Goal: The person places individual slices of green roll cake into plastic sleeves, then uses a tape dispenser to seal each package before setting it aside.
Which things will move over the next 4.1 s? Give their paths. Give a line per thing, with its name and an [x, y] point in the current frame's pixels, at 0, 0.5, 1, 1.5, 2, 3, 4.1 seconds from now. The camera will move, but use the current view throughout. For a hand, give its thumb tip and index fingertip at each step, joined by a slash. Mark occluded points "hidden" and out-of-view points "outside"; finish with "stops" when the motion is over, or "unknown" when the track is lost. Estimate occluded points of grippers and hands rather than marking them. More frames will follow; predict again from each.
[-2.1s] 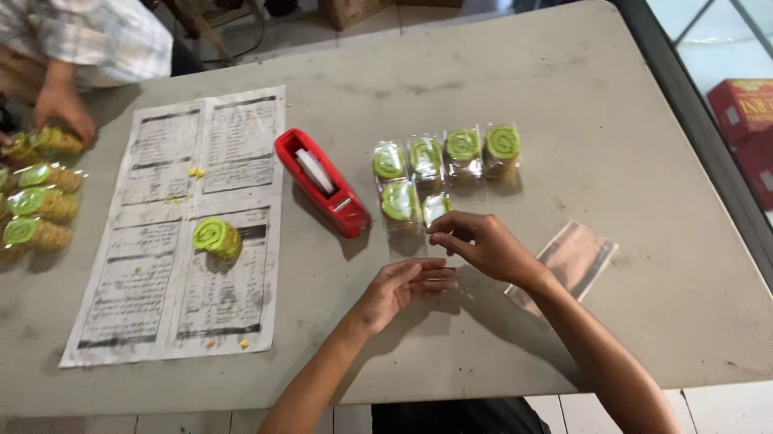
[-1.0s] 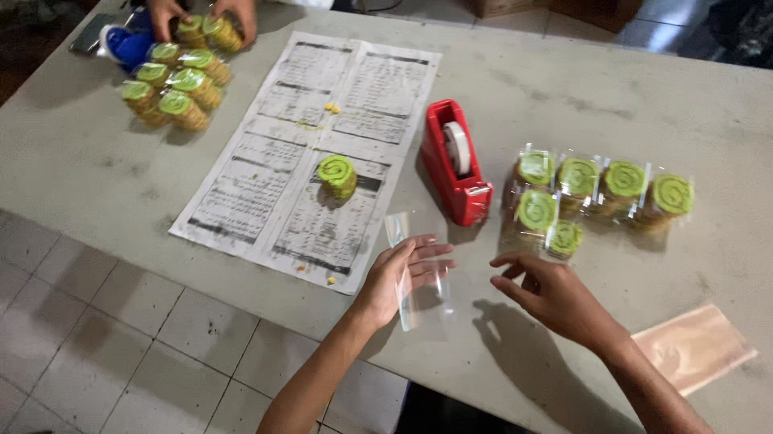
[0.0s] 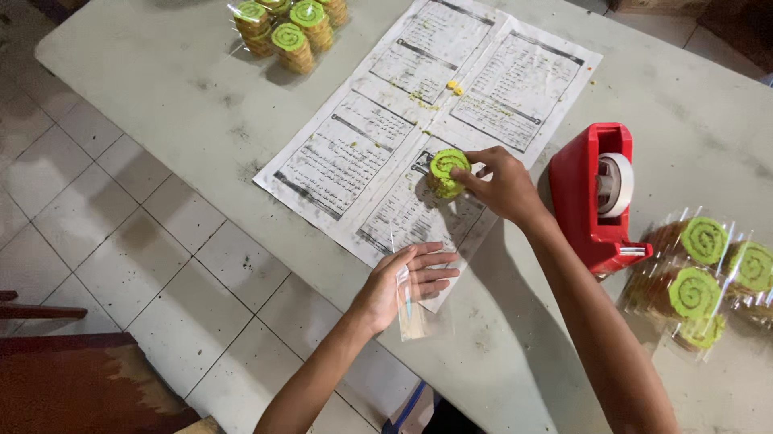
green roll cake slice: [449, 166] [449, 167] [449, 266] [515, 311] [653, 382] [689, 388] [685, 416]
clear plastic sleeve: [422, 295] [422, 295] [445, 298] [507, 327] [650, 410] [694, 405] [702, 419]
left hand: [415, 243]/[443, 243] [412, 241]/[441, 240] [417, 233]/[461, 246] [506, 272]/[539, 282] [680, 347]/[701, 370] [724, 361]/[750, 384] [731, 402]/[749, 382]
right hand: [453, 173]/[464, 156] [451, 175]/[461, 153] [462, 274]/[467, 239] [524, 355]/[540, 298] [659, 426]/[704, 383] outside [713, 432]/[772, 404]

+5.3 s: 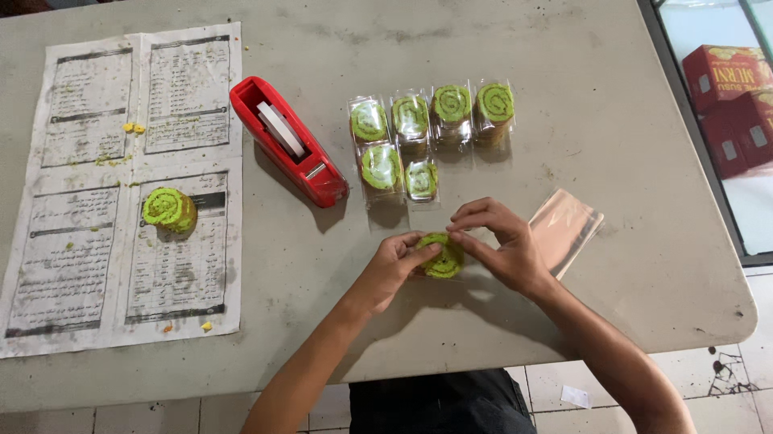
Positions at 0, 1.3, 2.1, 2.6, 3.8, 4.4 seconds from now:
green roll cake slice: [440, 256] [428, 240] [427, 239] [379, 236] [308, 230] [308, 231]
clear plastic sleeve: [440, 256] [427, 240] [427, 239] [377, 237] [309, 229] [309, 231]
left hand: [441, 242]/[448, 243] [427, 240]/[428, 213] [427, 239]/[434, 226] [374, 239]/[379, 224] [303, 232]/[308, 218] [303, 232]/[309, 219]
right hand: [452, 236]/[451, 225] [442, 245]/[457, 209] [445, 244]/[455, 211] [443, 228]/[444, 203] [309, 158]/[312, 163] [308, 157]/[313, 168]

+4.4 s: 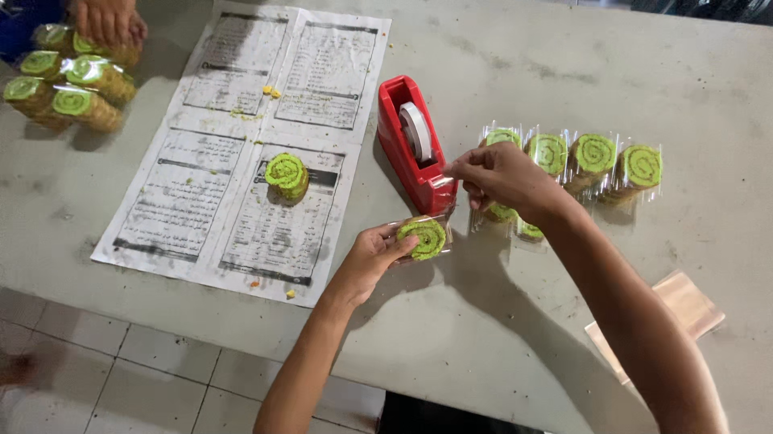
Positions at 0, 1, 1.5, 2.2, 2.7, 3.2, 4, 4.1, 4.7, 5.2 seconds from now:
green roll cake slice: [422, 237] [422, 237] [425, 239] [474, 243] [477, 246] [475, 247] [491, 260] [503, 266] [552, 241] [531, 215]
clear plastic sleeve: [423, 237] [423, 237] [426, 239] [474, 243] [477, 246] [476, 247] [492, 260] [503, 266] [553, 242] [532, 215]
left hand: [421, 238]/[421, 225] [419, 239]/[420, 225] [422, 242]/[424, 225] [477, 245]/[480, 229] [479, 250]/[483, 234] [477, 249]/[480, 234] [492, 265]/[496, 249] [500, 276]/[503, 260] [513, 294]/[512, 269] [515, 304]/[512, 277]
right hand: [450, 169]/[446, 180] [448, 202]/[458, 212] [486, 243]/[482, 227] [494, 267]/[502, 229] [488, 256]/[504, 229] [481, 254]/[506, 221] [512, 279]/[524, 239] [525, 282]/[542, 245] [580, 257]/[592, 237] [552, 220]/[565, 206]

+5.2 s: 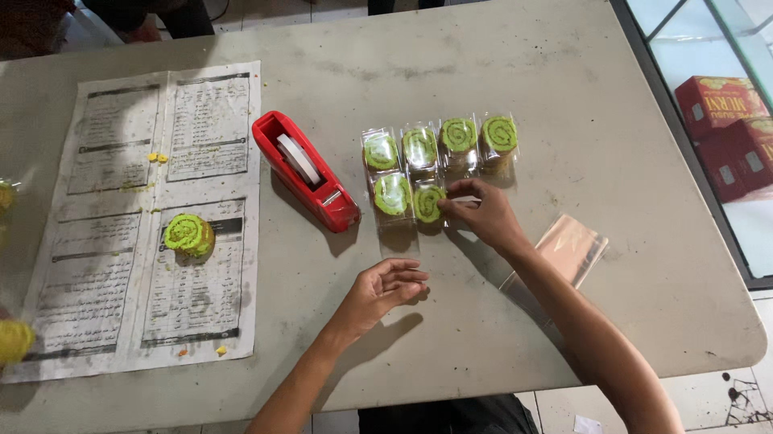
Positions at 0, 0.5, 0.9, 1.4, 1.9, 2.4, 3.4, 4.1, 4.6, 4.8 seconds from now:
clear plastic sleeve: hidden hidden hidden [552, 264] [552, 264] [561, 262] [478, 252] [399, 261] [379, 246] [357, 258]
left hand: [420, 290]/[419, 265] [420, 290]/[420, 267] [419, 290]/[419, 267] [415, 285]/[418, 265] [415, 283]/[418, 262] [416, 282]/[419, 264] [443, 261]/[470, 250] [398, 230]/[422, 216] [379, 224]/[407, 214] [355, 231]/[385, 220]
right hand: [440, 203]/[450, 187] [440, 203]/[451, 195] [447, 202]/[450, 196] [593, 209]/[591, 198] [590, 244]/[597, 224] [615, 221]/[610, 225] [501, 230]/[491, 220] [422, 272]/[424, 235] [417, 298]/[415, 257] [421, 294]/[412, 259]

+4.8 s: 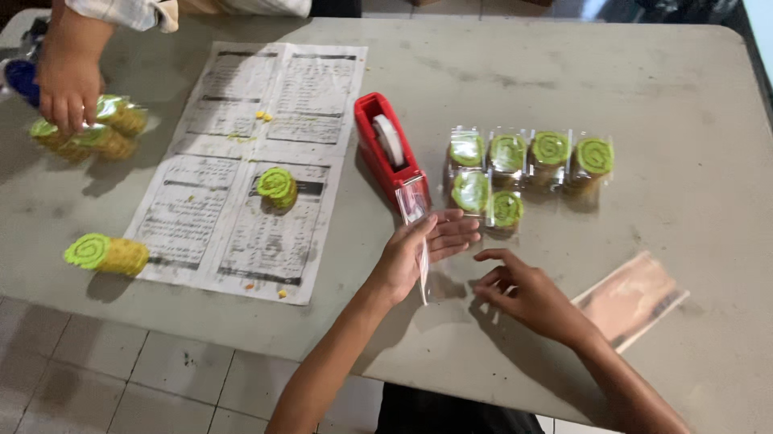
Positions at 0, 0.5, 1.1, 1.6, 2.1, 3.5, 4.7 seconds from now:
green roll cake slice: [274, 183] [274, 183] [273, 183] [277, 184] [306, 205] [503, 261] [500, 273]
clear plastic sleeve: [426, 241] [330, 293] [282, 291] [278, 291] [300, 291] [489, 278] [488, 280]
left hand: [434, 215]/[462, 212] [311, 262]/[338, 253] [258, 263]/[286, 251] [258, 261]/[286, 251] [265, 242]/[310, 237] [497, 236]/[523, 247] [507, 238]/[523, 250]
right hand: [478, 291]/[476, 257] [371, 242]/[369, 225] [269, 185]/[276, 167] [273, 187]/[273, 170] [304, 212]/[308, 177] [505, 292]/[521, 240] [498, 333]/[498, 267]

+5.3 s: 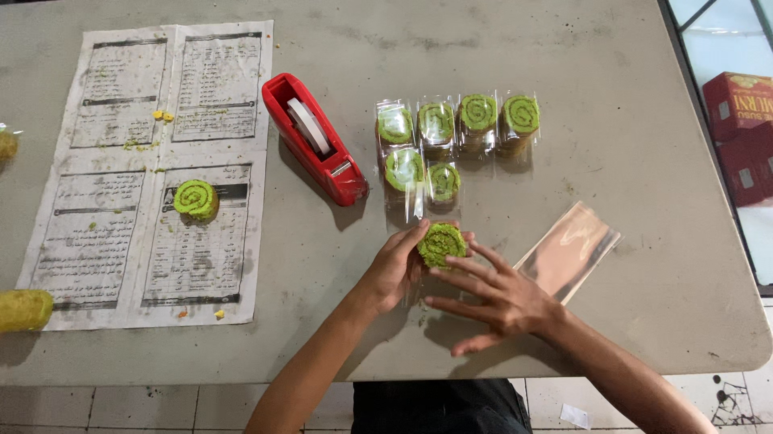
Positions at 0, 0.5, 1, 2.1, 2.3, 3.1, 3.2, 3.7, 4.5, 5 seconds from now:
green roll cake slice: [442, 245] [406, 232] [408, 244] [420, 243] [419, 243] [428, 246] [428, 247] [421, 240] [436, 256] [436, 256]
clear plastic sleeve: [429, 258] [389, 229] [390, 240] [403, 243] [402, 244] [422, 262] [423, 261] [417, 255] [433, 260] [434, 260]
left hand: [425, 220]/[455, 221] [379, 211]/[417, 198] [384, 224]/[418, 210] [395, 219]/[431, 208] [395, 219]/[430, 208] [409, 217]/[444, 217] [411, 218]/[444, 220] [404, 216]/[440, 216] [420, 232]/[448, 230] [427, 233]/[453, 230]
right hand: [454, 356]/[426, 308] [479, 269]/[468, 244] [436, 344]/[417, 282] [443, 339]/[434, 309] [441, 338]/[431, 300] [445, 266]/[453, 240] [444, 266]/[454, 239] [445, 302]/[440, 290] [448, 262]/[448, 261] [447, 256]/[454, 248]

